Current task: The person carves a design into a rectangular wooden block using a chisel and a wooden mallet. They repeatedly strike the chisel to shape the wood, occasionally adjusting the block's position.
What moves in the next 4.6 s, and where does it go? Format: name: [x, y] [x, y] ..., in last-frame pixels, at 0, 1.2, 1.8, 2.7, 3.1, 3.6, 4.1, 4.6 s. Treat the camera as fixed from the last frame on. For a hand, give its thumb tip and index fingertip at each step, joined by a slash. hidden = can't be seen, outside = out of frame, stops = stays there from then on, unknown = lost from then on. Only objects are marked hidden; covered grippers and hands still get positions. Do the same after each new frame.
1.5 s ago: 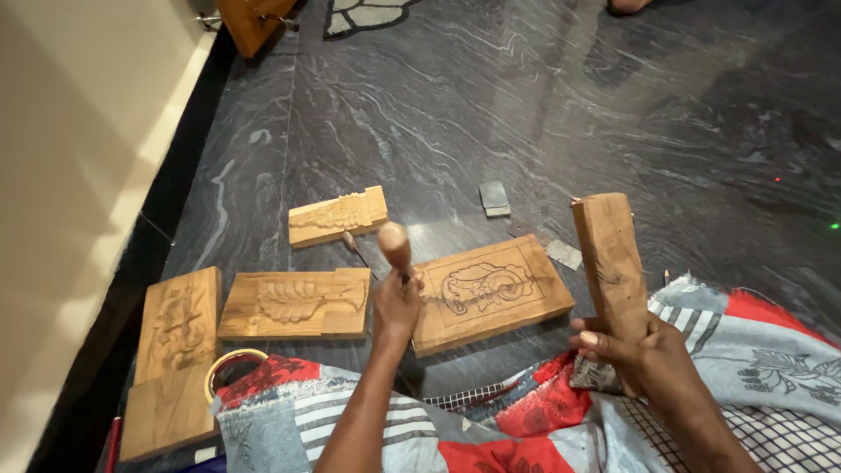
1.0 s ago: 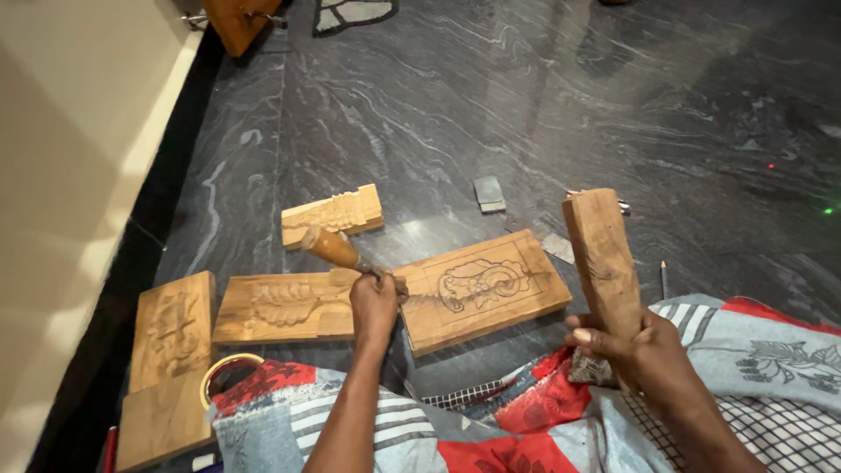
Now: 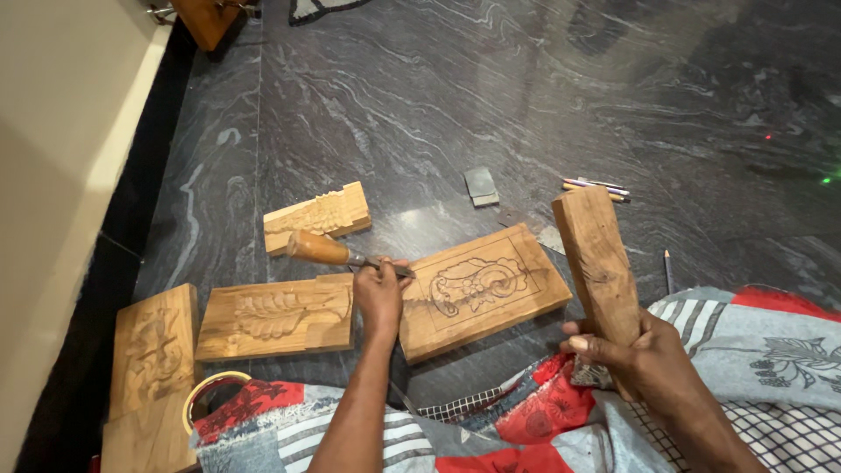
wooden-handled chisel: [350, 256] [376, 248] [359, 250] [374, 247] [366, 250] [367, 253] [369, 254] [386, 251]
wooden club mallet: [605, 282] [376, 187] [555, 125] [337, 151] [464, 95] [502, 139] [516, 147] [362, 164]
left hand: [387, 259]/[398, 261] [401, 255]/[403, 265] [394, 256]/[406, 264] [399, 255]/[403, 266] [399, 258]/[410, 268] [401, 260]/[413, 269] [401, 260]/[410, 269] [407, 261]/[408, 274]
right hand: [580, 338]/[589, 315] [427, 168]/[420, 152] [510, 192]/[550, 121] [400, 168]/[411, 159] [476, 177]/[515, 127] [502, 215]/[536, 180] [487, 221]/[522, 175] [424, 174]/[423, 146]

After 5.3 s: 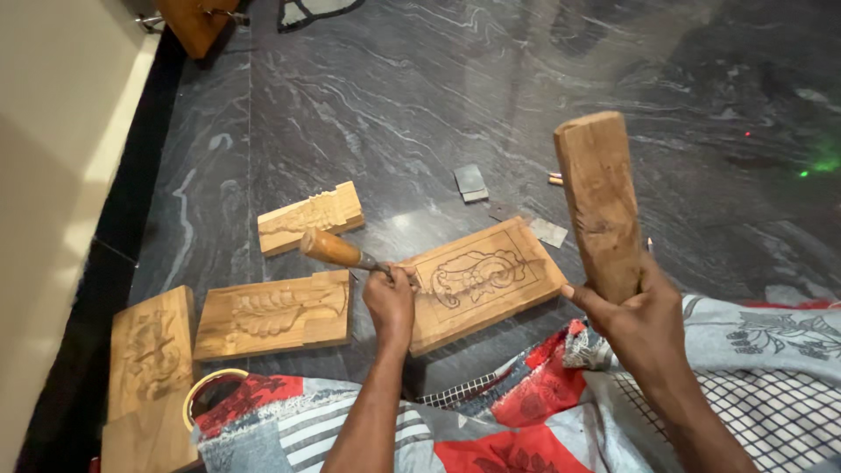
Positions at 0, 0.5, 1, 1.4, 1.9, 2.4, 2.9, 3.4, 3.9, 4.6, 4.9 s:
wooden-handled chisel: [363, 260] [367, 259] [384, 253] [390, 254] [377, 263] [390, 259] [384, 260] [386, 263] [399, 264] [389, 266] [392, 267]
wooden club mallet: [606, 230] [592, 233] [708, 81] [380, 196] [581, 220] [552, 204] [520, 187] [585, 206] [397, 217] [601, 226] [642, 144]
left hand: [398, 265]/[408, 271] [403, 263]/[415, 269] [409, 260]/[411, 271] [412, 261]/[411, 272] [410, 268]/[422, 277] [417, 267]/[416, 278] [414, 270]/[416, 278] [419, 271]/[426, 277] [425, 273]/[423, 283] [421, 276]/[429, 282] [424, 275]/[431, 283]
right hand: [569, 293]/[598, 269] [566, 294]/[592, 259] [591, 136]/[618, 126] [443, 207]/[445, 178] [556, 280]/[587, 241] [494, 133]/[514, 95] [516, 263]/[544, 216] [554, 263]/[596, 216] [443, 196]/[444, 184] [575, 285]/[608, 239] [570, 219]/[631, 160]

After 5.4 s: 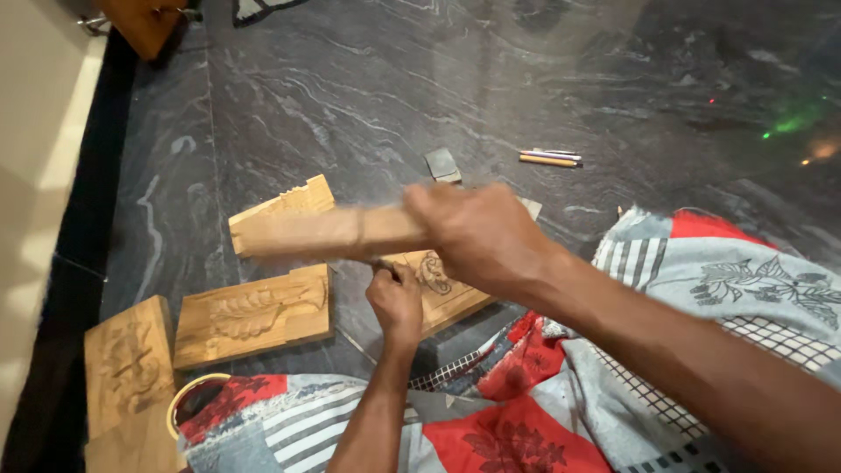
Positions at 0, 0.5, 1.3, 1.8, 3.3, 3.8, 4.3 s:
wooden-handled chisel: [376, 263] [326, 285] [293, 287] [327, 260] [343, 241] [344, 248] [327, 244]
wooden club mallet: [368, 231] [567, 238] [487, 258] [478, 259] [538, 33] [415, 122] [556, 186]
wooden block with drawn design: [449, 279] [467, 276] [424, 271] stops
left hand: [400, 264]/[405, 271] [373, 277]/[383, 271] [319, 283]/[332, 273] [357, 262]/[359, 272] [368, 251]/[369, 262] [370, 254]/[371, 265] [363, 256]/[369, 270]
right hand: [438, 237]/[430, 203] [538, 291]/[566, 259] [486, 309]/[514, 287] [481, 310]/[511, 287] [447, 97]/[502, 35] [423, 195]/[445, 144] [514, 257]/[552, 216]

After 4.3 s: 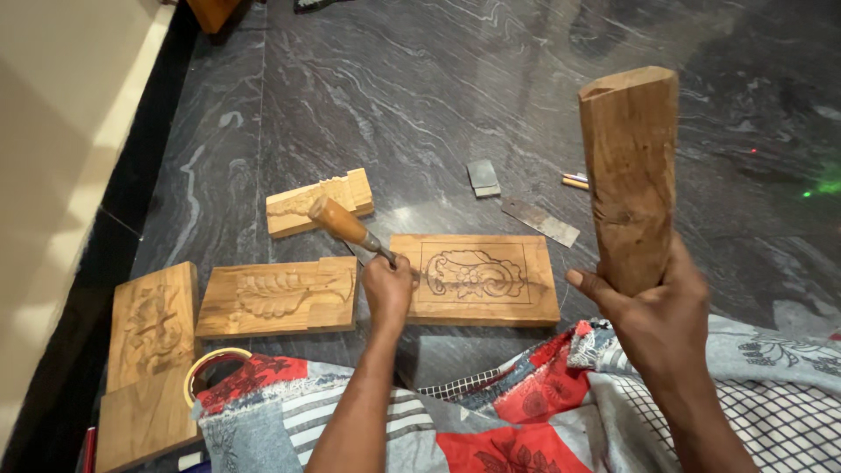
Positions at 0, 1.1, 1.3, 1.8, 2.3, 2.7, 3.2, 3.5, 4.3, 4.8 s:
wooden-handled chisel: [368, 239] [374, 245] [370, 245] [376, 246] [373, 242] [397, 233] [389, 233] [386, 237] [394, 238] [382, 236]
wooden club mallet: [632, 208] [535, 173] [615, 241] [600, 245] [594, 243] [665, 24] [553, 161] [616, 215] [431, 120] [603, 203]
right hand: [577, 276]/[621, 238] [525, 247]/[562, 199] [572, 295]/[613, 255] [565, 305]/[601, 261] [561, 305]/[594, 265] [548, 64]/[582, 64] [529, 238]/[568, 195] [574, 275]/[613, 238] [485, 184]/[496, 153] [563, 268]/[603, 230]

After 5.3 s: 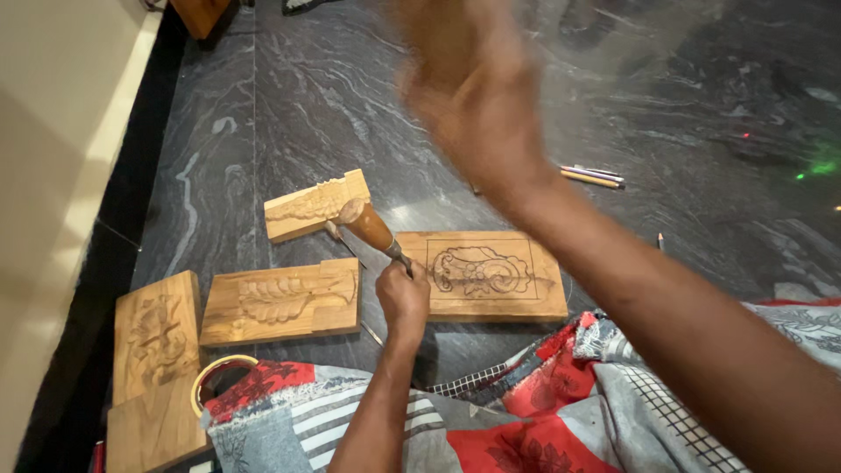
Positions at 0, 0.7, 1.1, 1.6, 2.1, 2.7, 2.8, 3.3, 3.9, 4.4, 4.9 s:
wooden-handled chisel: [390, 246] [381, 243] [391, 246] [376, 242] [393, 254] [390, 251] [383, 250] [397, 257] [407, 260] [326, 260] [342, 263]
wooden club mallet: [447, 39] [580, 218] [516, 9] [543, 126] [709, 81] [511, 168] [552, 201] [681, 115] [403, 148] [636, 253] [596, 264]
wooden block with drawn design: [480, 275] [480, 275] [480, 275] [480, 275] [480, 275] [480, 275] [480, 275] [480, 275] [480, 275] [480, 275] [499, 264]
left hand: [414, 260]/[413, 271] [414, 260]/[412, 271] [418, 263]/[416, 272] [415, 263]/[420, 278] [420, 269]/[419, 276] [423, 273]/[423, 282] [419, 271]/[420, 282] [422, 271]/[422, 282] [430, 276]/[427, 284] [371, 258]/[382, 266] [386, 265]/[393, 269]
right hand: [421, 92]/[442, 64] [559, 278]/[598, 250] [455, 53]/[494, 22] [522, 212]/[562, 155] [575, 116]/[623, 92] [523, 243]/[551, 197] [542, 271]/[574, 226] [565, 166]/[616, 138] [468, 192]/[469, 166] [593, 280]/[607, 281] [568, 298]/[573, 289]

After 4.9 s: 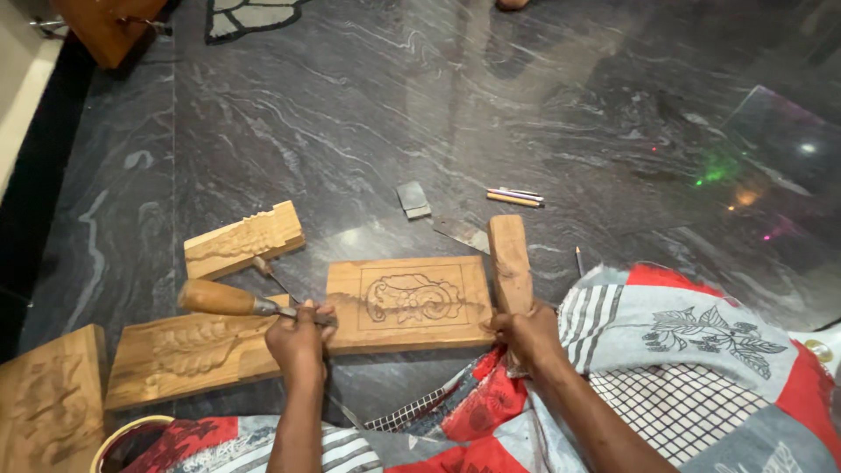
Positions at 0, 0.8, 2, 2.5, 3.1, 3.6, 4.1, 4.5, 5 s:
wooden-handled chisel: [260, 306] [221, 319] [196, 319] [321, 254] [404, 301] [398, 297] [388, 295] [380, 295] [365, 297]
wooden club mallet: [514, 286] [487, 300] [538, 272] [544, 315] [546, 315] [545, 313] [547, 311] [593, 266] [493, 246]
wooden block with drawn design: [409, 302] [376, 311] [380, 303] stops
left hand: [309, 304]/[318, 307] [281, 307]/[285, 308] [220, 323]/[224, 295] [359, 244]/[335, 221] [437, 299]/[419, 256] [429, 290]/[411, 272] [424, 287]/[407, 270] [413, 281]/[395, 273] [399, 284]/[381, 264]
right hand: [491, 322]/[496, 312] [466, 342]/[467, 336] [506, 325]/[526, 314] [515, 353]/[525, 352] [517, 355]/[531, 356] [518, 357]/[533, 350] [523, 354]/[538, 350] [545, 287]/[549, 280] [472, 302]/[495, 278]

